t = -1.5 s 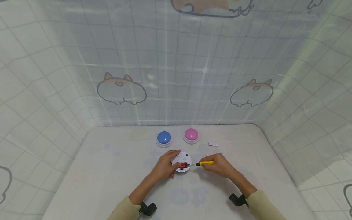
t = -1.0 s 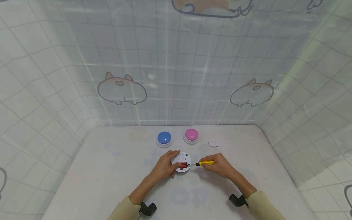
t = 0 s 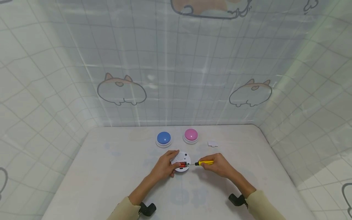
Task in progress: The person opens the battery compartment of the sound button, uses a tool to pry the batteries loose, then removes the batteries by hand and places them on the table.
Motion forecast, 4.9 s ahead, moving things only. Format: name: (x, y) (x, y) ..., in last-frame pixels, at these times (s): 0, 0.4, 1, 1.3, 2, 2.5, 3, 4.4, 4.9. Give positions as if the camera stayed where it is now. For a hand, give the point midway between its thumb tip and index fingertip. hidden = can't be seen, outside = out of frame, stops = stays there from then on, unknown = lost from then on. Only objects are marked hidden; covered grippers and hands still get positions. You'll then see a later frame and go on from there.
yellow-handled screwdriver: (201, 163) (201, 163) (201, 162) (205, 159) (209, 159) (209, 160) (207, 161) (203, 167) (204, 168)
right hand: (196, 165) (196, 165) (196, 164) (200, 162) (207, 162) (207, 163) (205, 164) (205, 173) (201, 168)

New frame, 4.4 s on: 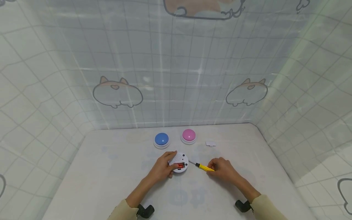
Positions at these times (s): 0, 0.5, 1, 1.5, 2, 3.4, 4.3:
red and black battery: (180, 164) (180, 164) (180, 164) (181, 164) (181, 164) (213, 148) (222, 147)
right hand: (204, 173) (200, 169) (182, 165) (180, 167) (180, 167) (213, 151) (222, 149)

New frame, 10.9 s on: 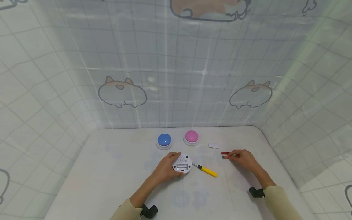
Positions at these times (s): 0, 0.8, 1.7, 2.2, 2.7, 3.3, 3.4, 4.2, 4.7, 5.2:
white round sound button: (182, 164) (182, 164) (177, 163) (155, 159) (133, 154) (128, 153) stops
left hand: (178, 165) (178, 165) (173, 164) (149, 160) (125, 154) (135, 145) (144, 145) (155, 144) (155, 144) (158, 147)
right hand: (225, 159) (224, 159) (212, 154) (205, 153) (204, 153) (197, 151) (193, 150) (168, 145) (165, 143) (167, 146)

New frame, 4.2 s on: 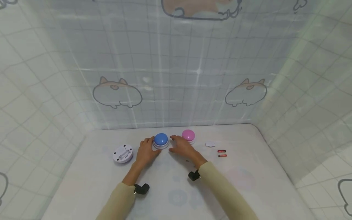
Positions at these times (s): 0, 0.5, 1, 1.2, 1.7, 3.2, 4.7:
blue-topped sound button: (161, 141) (161, 141) (163, 144) (166, 145) (171, 151) (179, 157) (179, 164)
left hand: (151, 144) (152, 144) (154, 147) (156, 149) (160, 156) (169, 160) (173, 165)
right hand: (165, 144) (161, 143) (164, 145) (166, 147) (173, 154) (182, 158) (179, 164)

